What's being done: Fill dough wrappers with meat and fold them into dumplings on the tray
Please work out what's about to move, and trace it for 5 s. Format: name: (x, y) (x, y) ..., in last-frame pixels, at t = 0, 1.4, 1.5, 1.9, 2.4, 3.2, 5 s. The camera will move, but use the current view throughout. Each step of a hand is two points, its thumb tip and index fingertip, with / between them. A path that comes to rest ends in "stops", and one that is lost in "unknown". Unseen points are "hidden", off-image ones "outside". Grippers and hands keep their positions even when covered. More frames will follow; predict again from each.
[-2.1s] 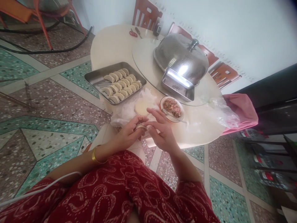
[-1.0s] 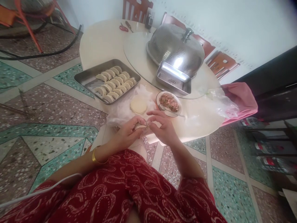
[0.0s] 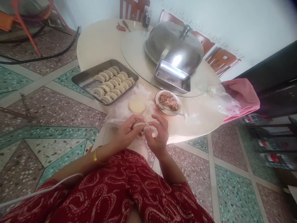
crescent dumpling: (142, 125) (151, 141) (151, 142) (150, 143) (149, 142) (150, 141) (149, 145)
left hand: (143, 124)/(144, 123) (152, 141)/(152, 141) (151, 142)/(150, 141) (149, 146)/(152, 141) (150, 143)/(150, 143) (151, 145)/(154, 140) (146, 146)/(147, 145)
right hand: (147, 128)/(147, 125) (158, 121)/(142, 115) (158, 122)/(142, 116) (154, 122)/(142, 118) (150, 124)/(147, 127) (152, 124)/(147, 121) (154, 126)/(143, 123)

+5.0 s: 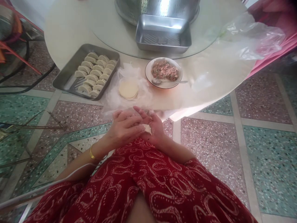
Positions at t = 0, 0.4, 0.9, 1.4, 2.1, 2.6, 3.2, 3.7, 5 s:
left hand: (143, 130)/(144, 129) (145, 130)/(146, 130) (146, 130)/(147, 130) (145, 130)/(147, 127) (144, 130)/(144, 127) (142, 129)/(143, 127) (142, 128)/(141, 127) (138, 127)/(137, 128) (138, 130)/(138, 128)
right hand: (147, 107)/(134, 108) (148, 108)/(134, 108) (147, 110)/(134, 109) (149, 108)/(134, 108) (151, 108)/(135, 107) (152, 108)/(138, 107) (154, 108)/(140, 105) (156, 107)/(143, 103) (152, 111)/(138, 108)

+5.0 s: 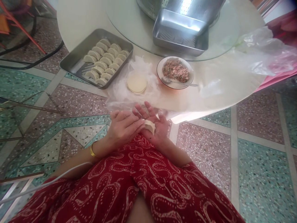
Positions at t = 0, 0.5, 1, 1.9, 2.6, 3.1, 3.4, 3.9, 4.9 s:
crescent dumpling: (149, 125) (150, 127) (150, 128) stops
left hand: (142, 125)/(143, 123) (144, 128)/(146, 125) (149, 131)/(150, 123) (145, 131)/(151, 124) (149, 132)/(151, 126) (147, 131)/(148, 128) (149, 131)/(148, 130) (150, 135)/(152, 131) (147, 130)/(150, 127)
right hand: (158, 108)/(146, 103) (157, 108)/(144, 104) (158, 108)/(142, 105) (154, 107)/(141, 105) (155, 107)/(140, 105) (154, 107)/(140, 106) (154, 108)/(140, 107) stops

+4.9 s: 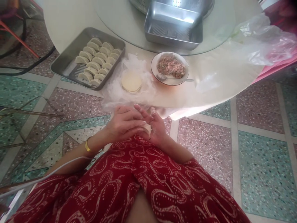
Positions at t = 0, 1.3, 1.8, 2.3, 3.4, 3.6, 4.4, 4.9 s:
crescent dumpling: (147, 128) (145, 125) (146, 126) (116, 109) (79, 67) (78, 66) (75, 66) (75, 66)
left hand: (143, 129)/(146, 126) (137, 125)/(136, 124) (142, 129)/(149, 124) (113, 109)/(120, 104) (80, 68)/(85, 70) (78, 68)/(81, 66) unknown

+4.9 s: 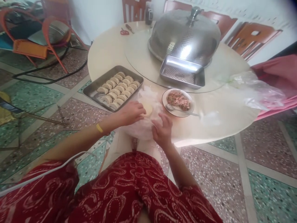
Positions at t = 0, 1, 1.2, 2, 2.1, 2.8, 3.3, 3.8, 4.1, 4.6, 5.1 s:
round dough wrapper: (147, 108) (148, 111) (148, 110) (146, 110) (145, 111) (143, 97) (147, 138) (148, 143) (148, 146) (153, 140) (156, 131)
metal spoon: (182, 111) (182, 111) (182, 111) (182, 111) (182, 111) (182, 111) (182, 111) (182, 111) (182, 111) (181, 112) (179, 102)
left hand: (142, 117)/(143, 115) (146, 115)/(143, 114) (145, 114)/(142, 115) (143, 108)/(142, 110) (143, 108)/(141, 110) (132, 94)/(144, 94) (141, 119)/(159, 123) (144, 128)/(152, 130) (149, 136)/(155, 133) (153, 129)/(160, 130) (151, 119)/(160, 120)
right hand: (154, 126)/(151, 121) (149, 127)/(147, 124) (149, 127)/(148, 124) (150, 114)/(147, 110) (147, 111)/(145, 108) (142, 94)/(141, 96) (151, 127)/(147, 124) (150, 133)/(152, 132) (180, 126)/(180, 125) (195, 114)/(194, 113) (190, 97)/(188, 101)

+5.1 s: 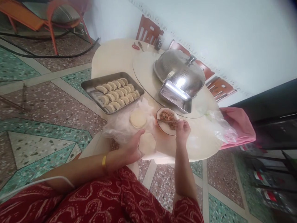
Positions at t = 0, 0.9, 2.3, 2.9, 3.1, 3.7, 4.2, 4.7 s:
round dough wrapper: (147, 143) (145, 143) (145, 146) (157, 139) (158, 138) (155, 137) (152, 139) (151, 142)
metal spoon: (171, 121) (169, 123) (173, 132) (174, 133) (174, 136) (181, 148) (170, 150) (165, 150)
left hand: (145, 131)/(153, 133) (144, 132)/(151, 134) (144, 134)/(153, 136) (156, 128)/(162, 132) (156, 126)/(164, 129) (151, 126)/(162, 130) (148, 128)/(158, 129) (145, 129)/(158, 132)
right hand: (181, 120)/(178, 122) (171, 128)/(166, 125) (181, 138)/(177, 135) (187, 140)/(182, 139) (189, 141)/(184, 140) (196, 163)/(194, 159) (183, 167)/(183, 162) (179, 173)/(176, 167)

